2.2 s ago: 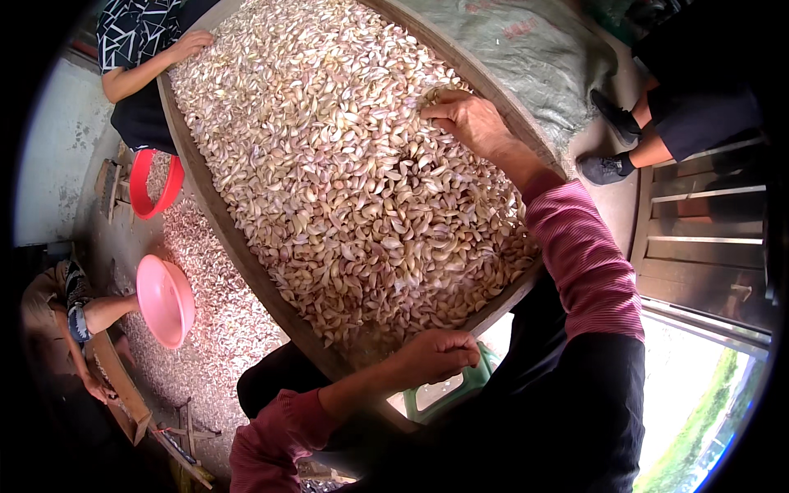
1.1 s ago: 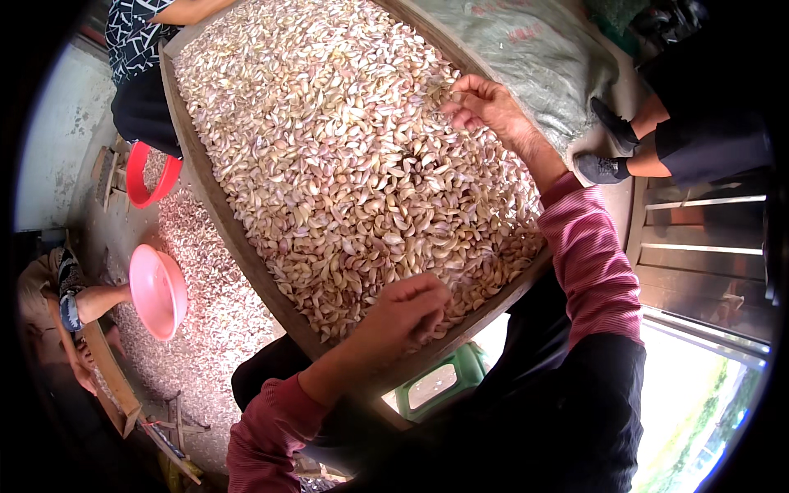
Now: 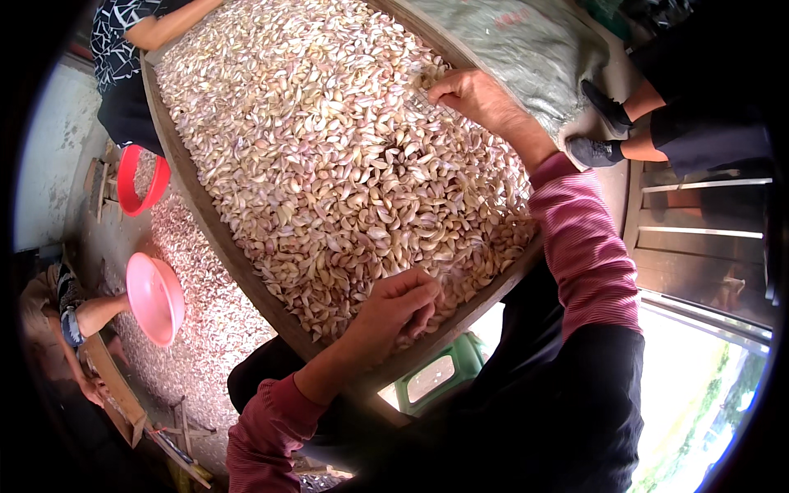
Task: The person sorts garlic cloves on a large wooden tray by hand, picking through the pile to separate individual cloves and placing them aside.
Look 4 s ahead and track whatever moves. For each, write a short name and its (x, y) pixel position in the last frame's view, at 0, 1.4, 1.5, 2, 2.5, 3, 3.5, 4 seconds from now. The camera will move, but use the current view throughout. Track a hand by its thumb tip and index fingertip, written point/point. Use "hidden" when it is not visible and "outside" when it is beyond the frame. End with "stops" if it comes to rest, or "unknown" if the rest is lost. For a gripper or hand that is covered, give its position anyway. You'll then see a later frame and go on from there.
pile of garlic cloves: (345, 160) (327, 158) (326, 150) (334, 158) (332, 160) (333, 173) (343, 219) (355, 239)
left hand: (435, 287)/(438, 301) (463, 321)/(461, 334) (463, 326)/(462, 336) (471, 339)/(470, 346) (477, 350)/(473, 358) (479, 351)/(474, 355) (482, 377)/(477, 375) (478, 387)/(473, 385)
right hand: (441, 102)/(431, 97) (289, 142)/(304, 91) (306, 198)/(297, 151) (417, 252)/(401, 201) (362, 325)/(335, 318) (384, 155)/(373, 152) (357, 222)/(337, 208) (303, 171)/(278, 153)

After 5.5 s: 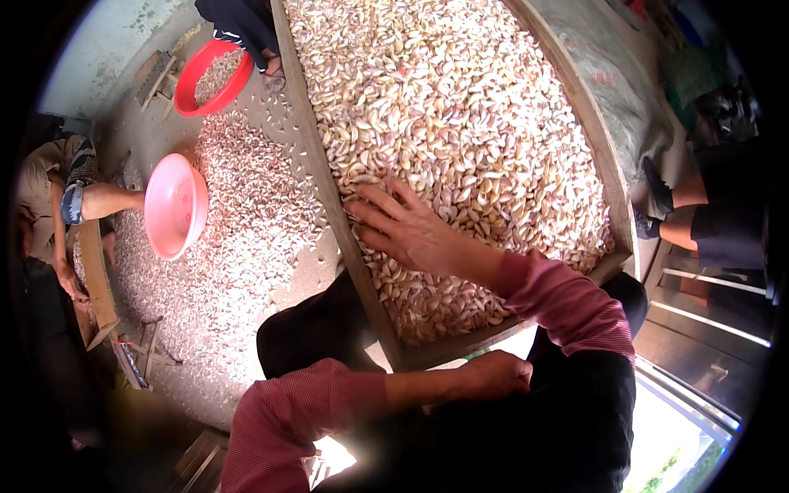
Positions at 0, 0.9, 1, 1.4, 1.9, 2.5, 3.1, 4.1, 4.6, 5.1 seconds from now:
pile of garlic cloves: (450, 154) (452, 162) (441, 153) (446, 145) (437, 153) (442, 157) (442, 157) (514, 158) (561, 172) (561, 172)
left hand: (524, 390)/(517, 386) (530, 391)/(524, 387) (527, 391)/(521, 387) (525, 391)/(520, 385) (522, 390)/(514, 384) (529, 381)/(512, 386) (589, 286)/(588, 275) (458, 151)/(457, 141) (409, 143)/(403, 133) (616, 324)/(631, 303)
right hand: (384, 244)/(368, 232) (446, 160)/(433, 133) (428, 186)/(408, 168) (477, 196)/(474, 186) (473, 141)/(470, 128) (525, 145)/(527, 141) (463, 296)/(463, 286) (461, 341)/(456, 336) (462, 345)/(457, 340) (460, 343)/(458, 333)

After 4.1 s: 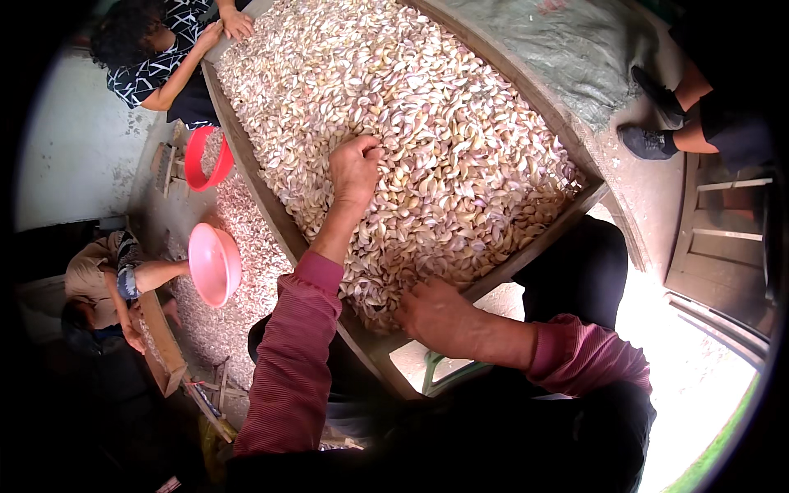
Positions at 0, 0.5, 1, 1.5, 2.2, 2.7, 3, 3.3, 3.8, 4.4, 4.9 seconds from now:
pile of garlic cloves: (388, 142) (400, 138) (400, 138) (410, 154) (400, 161) (403, 177) (413, 194) (404, 199) (378, 192) (394, 198) (400, 198)
left hand: (378, 151)/(374, 143) (327, 164)/(321, 159) (573, 282)/(588, 249) (448, 193)/(468, 173) (404, 294)/(424, 272) (381, 200)/(386, 190) (321, 119)/(320, 93) (354, 211)/(359, 192) (449, 296)/(466, 285) (371, 230)/(371, 222) (385, 231)/(377, 218)
right hand: (418, 326)/(414, 321) (416, 330)/(412, 325) (394, 327)/(398, 318) (407, 351)/(406, 337) (401, 359)/(401, 350) (411, 385)/(415, 380) (413, 381)/(414, 377) (412, 382)/(413, 377) (399, 387)/(405, 378) (411, 377)/(412, 375) (410, 377)/(412, 374)

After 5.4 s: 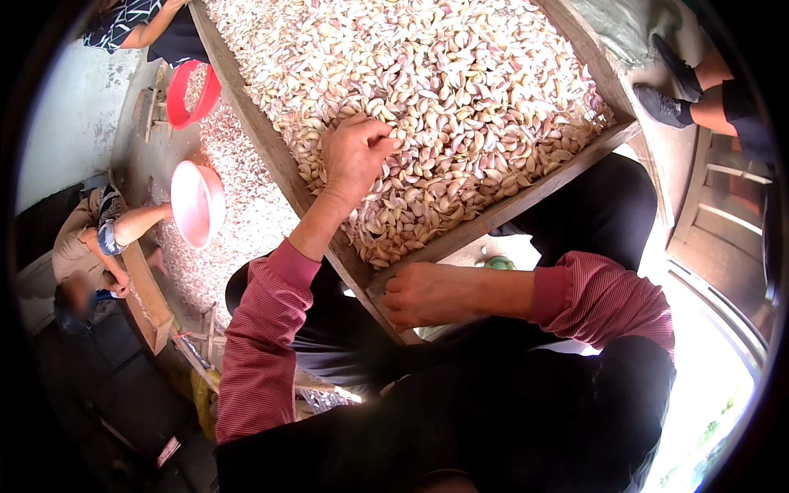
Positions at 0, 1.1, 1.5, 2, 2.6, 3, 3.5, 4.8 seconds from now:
pile of garlic cloves: (413, 105) (414, 116) (414, 117) (415, 106) (412, 93) (412, 103) (410, 100) (434, 48)
left hand: (395, 142)/(386, 140) (364, 74)/(378, 48) (429, 178)/(424, 170) (401, 135)/(394, 137) (507, 125)/(529, 114) (359, 62)/(371, 37) (366, 135)/(364, 128) (493, 72)/(503, 58)
right hand: (411, 320)/(415, 313) (406, 318)/(405, 313) (408, 318)/(409, 313) (408, 317)/(410, 311) (410, 317)/(414, 311) (408, 315)/(412, 312) (407, 315)/(412, 311) (394, 317)/(397, 316)

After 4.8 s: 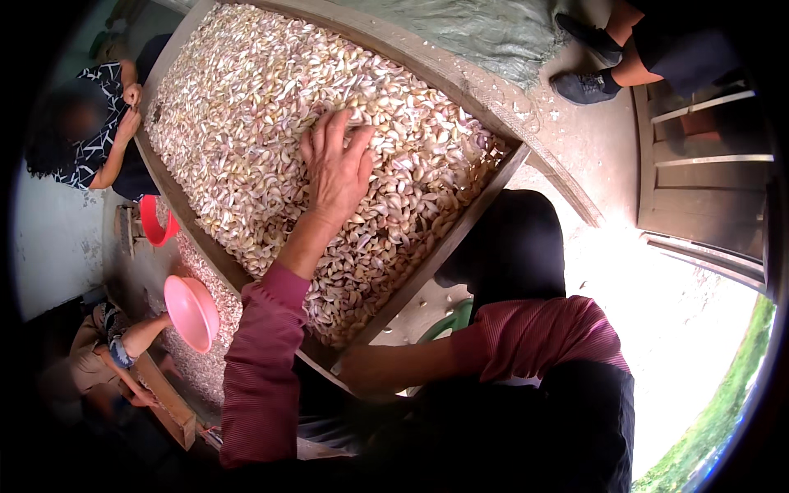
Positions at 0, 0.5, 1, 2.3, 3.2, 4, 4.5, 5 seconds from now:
pile of garlic cloves: (320, 154) (318, 154) (312, 160) (292, 155) (300, 152) (296, 144) (297, 147) (301, 153)
left hand: (379, 153)/(382, 138) (400, 133)/(408, 122) (303, 141)/(299, 118) (371, 129)/(363, 112) (261, 125)/(252, 112) (335, 104)/(326, 99) (373, 277)/(382, 237) (371, 227)/(372, 212)
right hand: (364, 386)/(368, 384) (365, 385)/(367, 382) (371, 387)/(372, 385) (374, 387)/(379, 383) (348, 369)/(348, 361) (353, 374)/(355, 369) stops

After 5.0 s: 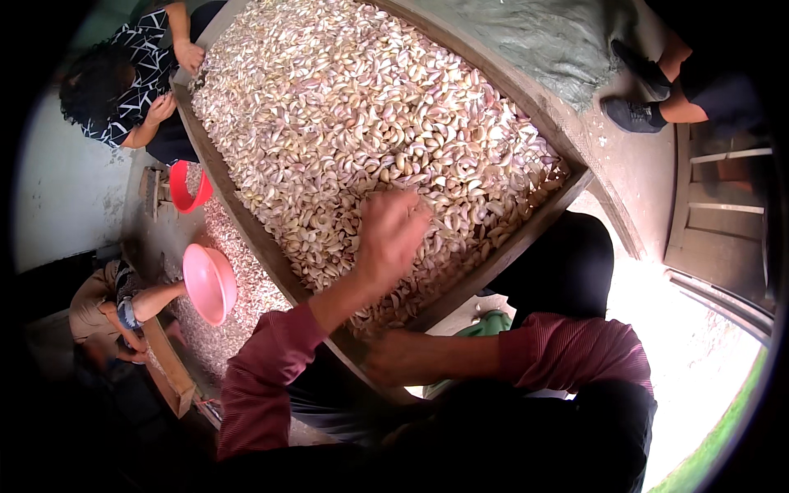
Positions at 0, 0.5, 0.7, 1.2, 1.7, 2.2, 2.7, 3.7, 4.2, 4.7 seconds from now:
pile of garlic cloves: (364, 142) (381, 158) (364, 164) (381, 182) (375, 191) (369, 189) (374, 172) (365, 166) (367, 167) (367, 157)
left hand: (426, 227)/(430, 213) (437, 207)/(440, 192) (457, 258)/(478, 237) (342, 125)/(339, 87) (350, 273)/(366, 263) (400, 211)/(401, 200) (390, 191)/(395, 193) (343, 225)/(363, 214) (371, 165)/(372, 144) (371, 167)/(367, 153)
right hand: (387, 372)/(389, 367) (386, 376)/(388, 368) (395, 377)/(395, 371) (392, 374)/(393, 368) (393, 378)/(390, 371) (383, 368)/(382, 364) (375, 369)/(378, 364) (383, 370)/(385, 366) (384, 372)/(386, 367) (366, 346)/(367, 341)

